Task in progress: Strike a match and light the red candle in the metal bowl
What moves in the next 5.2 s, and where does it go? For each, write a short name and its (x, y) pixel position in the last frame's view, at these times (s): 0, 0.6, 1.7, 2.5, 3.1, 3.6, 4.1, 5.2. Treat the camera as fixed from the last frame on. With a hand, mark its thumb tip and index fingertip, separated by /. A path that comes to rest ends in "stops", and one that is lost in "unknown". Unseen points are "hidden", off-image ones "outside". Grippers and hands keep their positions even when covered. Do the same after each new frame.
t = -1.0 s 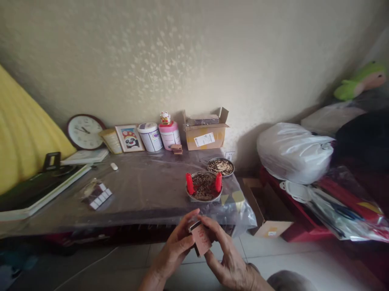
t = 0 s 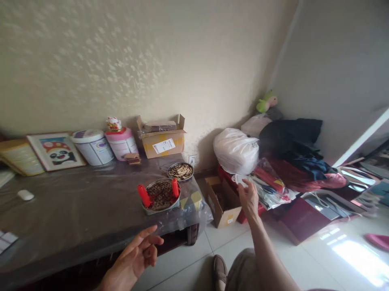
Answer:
plastic-wrapped pack of matchboxes: (5, 241) (5, 241) outside outside outside outside hidden outside
brown matchbox with white tray: hidden hidden hidden hidden hidden hidden outside (20, 260)
left hand: (134, 242)/(153, 227) (39, 254)/(46, 244) outside outside outside outside outside (16, 267)/(21, 274)
right hand: (237, 182)/(239, 179) (110, 252)/(110, 256) outside outside (2, 220)/outside (6, 221)/outside (8, 222)/outside (32, 255)/(45, 241)

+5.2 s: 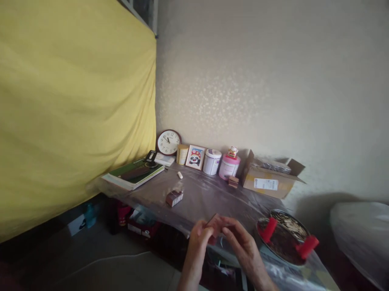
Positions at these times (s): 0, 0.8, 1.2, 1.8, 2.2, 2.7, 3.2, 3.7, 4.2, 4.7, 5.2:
brown matchbox with white tray: (214, 226) (285, 290) (281, 285) (287, 283) (283, 287) (281, 287) (283, 290) (284, 290) (282, 287) outside outside
left hand: (213, 229)/(212, 235) outside (276, 282)/(273, 276) (278, 281)/(279, 269) (267, 270)/(274, 268) (273, 275)/(275, 264) (280, 284)/(279, 267) (284, 289)/(279, 265) (276, 282)/(274, 261) (272, 280)/(277, 272) (272, 278)/(281, 283)
right hand: (225, 229)/(221, 222) outside outside (303, 290)/(296, 287) outside outside outside outside outside outside outside

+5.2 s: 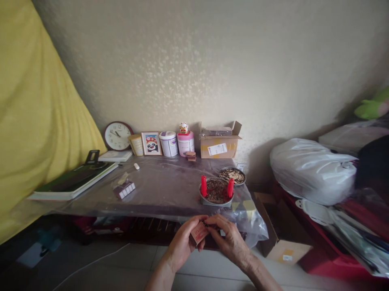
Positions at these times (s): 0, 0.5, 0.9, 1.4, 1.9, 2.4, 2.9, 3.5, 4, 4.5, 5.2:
brown matchbox with white tray: (199, 232) (194, 234) (195, 227) (201, 222) (203, 222) (203, 232) (202, 239) (202, 243) (202, 242) (200, 234) (195, 227)
wooden matchstick: hidden hidden hidden hidden hidden hidden hidden hidden (211, 238) (214, 223) (209, 221)
left hand: (199, 219)/(208, 219) (192, 213)/(200, 221) (191, 211)/(197, 220) (196, 215)/(201, 206) (200, 219)/(204, 206) (202, 222)/(209, 217) (206, 232)/(212, 224) (207, 237)/(215, 230) (204, 240)/(213, 231) (199, 231)/(207, 222) (196, 218)/(200, 218)
right hand: (209, 228)/(204, 226) (204, 239)/(197, 234) (206, 234)/(198, 227) (209, 230)/(201, 224) (211, 230)/(206, 231) (213, 223)/(207, 225) (212, 232)/(211, 238) (212, 238)/(210, 241) (217, 240)/(215, 241) (218, 223)/(214, 226) (208, 226)/(208, 222)

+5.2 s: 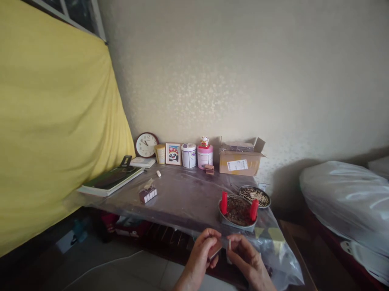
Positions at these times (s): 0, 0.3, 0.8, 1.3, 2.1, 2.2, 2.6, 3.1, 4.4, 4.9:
brown matchbox with white tray: (214, 247) (217, 241) (220, 241) (225, 240) (229, 236) stops
wooden matchstick: (230, 244) (233, 239) (234, 239) (232, 239) (236, 236) (236, 236) (236, 235) (239, 235) (253, 226) (244, 232)
left hand: (216, 237)/(219, 238) (216, 243)/(222, 230) (224, 240)/(223, 234) (226, 244)/(226, 233) (228, 240)/(228, 232) (228, 240)/(228, 232) (227, 237)/(228, 232) (227, 236)/(229, 233) (227, 233)/(230, 232) (229, 235)/(231, 233)
right hand: (229, 249)/(228, 244) (233, 243)/(232, 239) (240, 239)/(238, 239) (237, 248)/(232, 241) (244, 245)/(238, 240) (244, 245)/(239, 240) (245, 246)/(239, 240) (248, 244)/(243, 241) (258, 233)/(255, 231) (254, 245)/(248, 242)

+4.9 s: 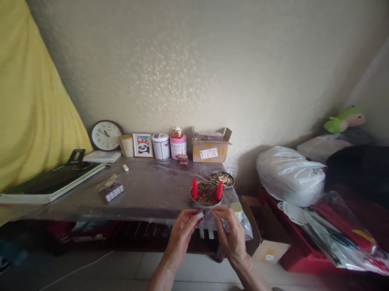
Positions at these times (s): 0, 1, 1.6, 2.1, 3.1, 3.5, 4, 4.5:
brown matchbox with white tray: (198, 216) (181, 206) stops
wooden matchstick: (210, 210) (232, 196) (229, 181) (229, 180) (226, 182) stops
left hand: (197, 215)/(199, 213) (174, 206)/(180, 203) stops
right hand: (217, 219)/(213, 217) (236, 199)/(235, 203) (235, 181)/(235, 185) (234, 181)/(233, 185) (231, 181)/(230, 185) stops

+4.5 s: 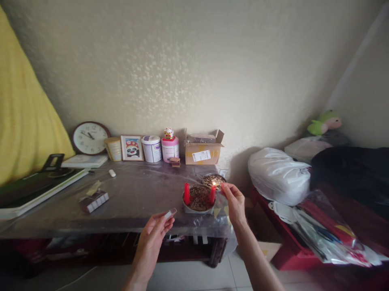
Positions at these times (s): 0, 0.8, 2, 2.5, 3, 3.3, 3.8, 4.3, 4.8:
wooden matchstick: (218, 185) (230, 188) (231, 188) (232, 189) (233, 188) (233, 188) (233, 189) (230, 189) (228, 193)
right hand: (223, 184)/(223, 189) (236, 189)/(235, 189) (236, 191)/(237, 190) (236, 191)/(238, 191) (236, 190)/(238, 191) (236, 189)/(238, 193) (236, 189)/(238, 193) (236, 192)/(238, 192) (230, 194)/(232, 195)

